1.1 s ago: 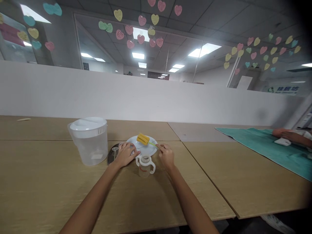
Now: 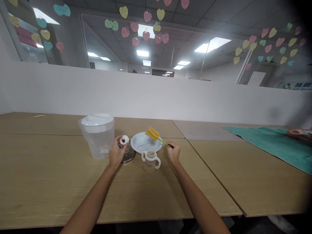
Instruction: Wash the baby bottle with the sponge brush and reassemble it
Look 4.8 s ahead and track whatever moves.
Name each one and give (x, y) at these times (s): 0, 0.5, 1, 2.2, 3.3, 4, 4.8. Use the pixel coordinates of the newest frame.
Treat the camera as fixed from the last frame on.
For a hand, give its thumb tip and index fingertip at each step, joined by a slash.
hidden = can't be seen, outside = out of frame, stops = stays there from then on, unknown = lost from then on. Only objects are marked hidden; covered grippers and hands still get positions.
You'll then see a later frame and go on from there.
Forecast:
yellow sponge brush with green handle: (159, 138) (158, 138) (156, 138) (159, 136) (158, 135) (154, 147) (164, 134)
clear baby bottle with white handles: (151, 161) (151, 161) (151, 161) (152, 161) (133, 144) (133, 147) (129, 142)
white screw collar ring: (124, 140) (126, 148) (124, 149) (128, 152) stops
left hand: (127, 142)/(123, 136) (129, 147)/(127, 144) (127, 148)/(126, 145) (153, 159)/(152, 150) (138, 146)/(131, 137) (140, 151)/(137, 141) (131, 144)/(136, 137)
right hand: (168, 146)/(164, 144) (167, 147)/(163, 144) (165, 147)/(161, 144) (165, 146)/(162, 144) (164, 140)/(160, 147) (162, 147)/(168, 151) (171, 139)/(173, 145)

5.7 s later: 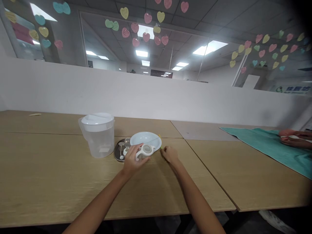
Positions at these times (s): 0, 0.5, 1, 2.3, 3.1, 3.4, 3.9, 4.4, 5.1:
clear baby bottle with white handles: (145, 153) (150, 159) stops
clear nipple with weighted straw: (121, 146) (121, 146) hidden (129, 138) (140, 147) (142, 148) (139, 148) hidden hidden
thin wire straw brush: (150, 141) (150, 141) (150, 141) (148, 132) (134, 136) (142, 138) hidden hidden hidden
left hand: (148, 157)/(143, 144) (151, 160)/(148, 147) (125, 144)/(127, 143) (128, 141)/(129, 138) (141, 149)/(142, 147) (141, 150)/(143, 147) (140, 148)/(143, 148) stops
right hand: (162, 149)/(165, 152) (165, 146)/(165, 148) (163, 139)/(162, 137) (146, 130)/(145, 127) (147, 121)/(147, 135) (142, 124)/(146, 138) (137, 138)/(133, 135) (135, 142)/(132, 140) (135, 141)/(131, 137)

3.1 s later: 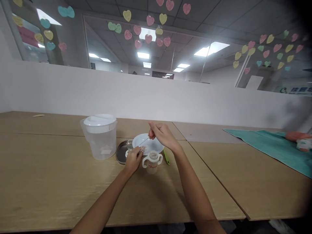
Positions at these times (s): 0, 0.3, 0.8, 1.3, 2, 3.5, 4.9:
right hand: (151, 122)/(151, 137) (145, 125)/(149, 140) (139, 140)/(136, 137) (137, 143)/(135, 142) (138, 143)/(133, 138) (139, 141)/(142, 145) (145, 135)/(146, 142)

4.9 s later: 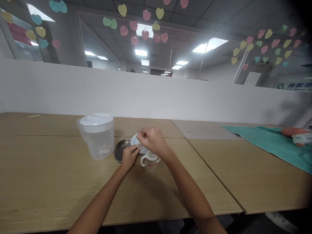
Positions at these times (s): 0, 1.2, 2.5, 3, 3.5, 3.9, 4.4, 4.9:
white screw collar ring: hidden hidden hidden hidden hidden (128, 148) (135, 145) (138, 143)
clear nipple with weighted straw: (139, 146) (141, 149) (149, 148) (150, 137) (148, 137) (148, 136) (150, 151) (145, 148)
thin wire straw brush: hidden (151, 144) (144, 147) (144, 147) (144, 147) (144, 147) (144, 147) hidden
left hand: (140, 148)/(141, 150) (142, 150)/(143, 149) (128, 149)/(133, 143) (127, 149)/(128, 141) unknown
right hand: (142, 134)/(144, 141) (157, 136)/(158, 140) (151, 151)/(149, 152) (146, 131)/(146, 134) (144, 135)/(143, 137) (143, 135)/(143, 138) (155, 156)/(152, 150) (137, 152)/(137, 144)

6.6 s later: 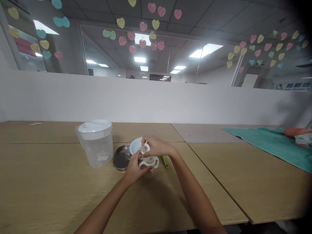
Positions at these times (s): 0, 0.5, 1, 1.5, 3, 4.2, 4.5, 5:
white screw collar ring: (145, 148) (148, 159) stops
clear nipple with weighted straw: (143, 150) hidden hidden hidden (148, 154) stops
left hand: (150, 167)/(145, 152) (150, 168)/(144, 149) (150, 168)/(145, 150) (150, 168)/(145, 152) (151, 168)/(145, 155) (130, 156)/(129, 150) (130, 155)/(128, 149) (130, 149)/(123, 145)
right hand: (144, 156)/(143, 146) (151, 161)/(148, 154) (152, 156)/(145, 159) (152, 155)/(144, 159) (145, 158)/(148, 154) (142, 164)/(149, 154) stops

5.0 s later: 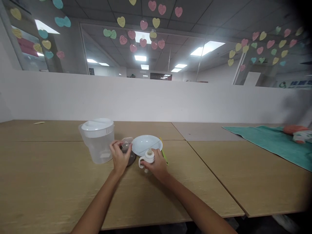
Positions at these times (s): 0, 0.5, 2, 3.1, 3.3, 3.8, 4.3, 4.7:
clear dome bottle cap: (126, 145) (150, 152) (152, 152) (157, 148) (156, 148) (157, 148) (150, 152) (150, 151)
left hand: (131, 146)/(124, 143) (149, 158)/(151, 149) (153, 167)/(149, 150) (154, 166)/(149, 150) (154, 166)/(150, 151) (154, 167)/(149, 151) (152, 166)/(148, 149) (154, 166)/(146, 147)
right hand: (143, 161)/(150, 151) (146, 159)/(155, 143) (151, 153)/(152, 144) (158, 148)/(155, 141) (158, 150)/(153, 143) (158, 150)/(156, 140) (146, 158)/(146, 150) (156, 149)/(156, 141)

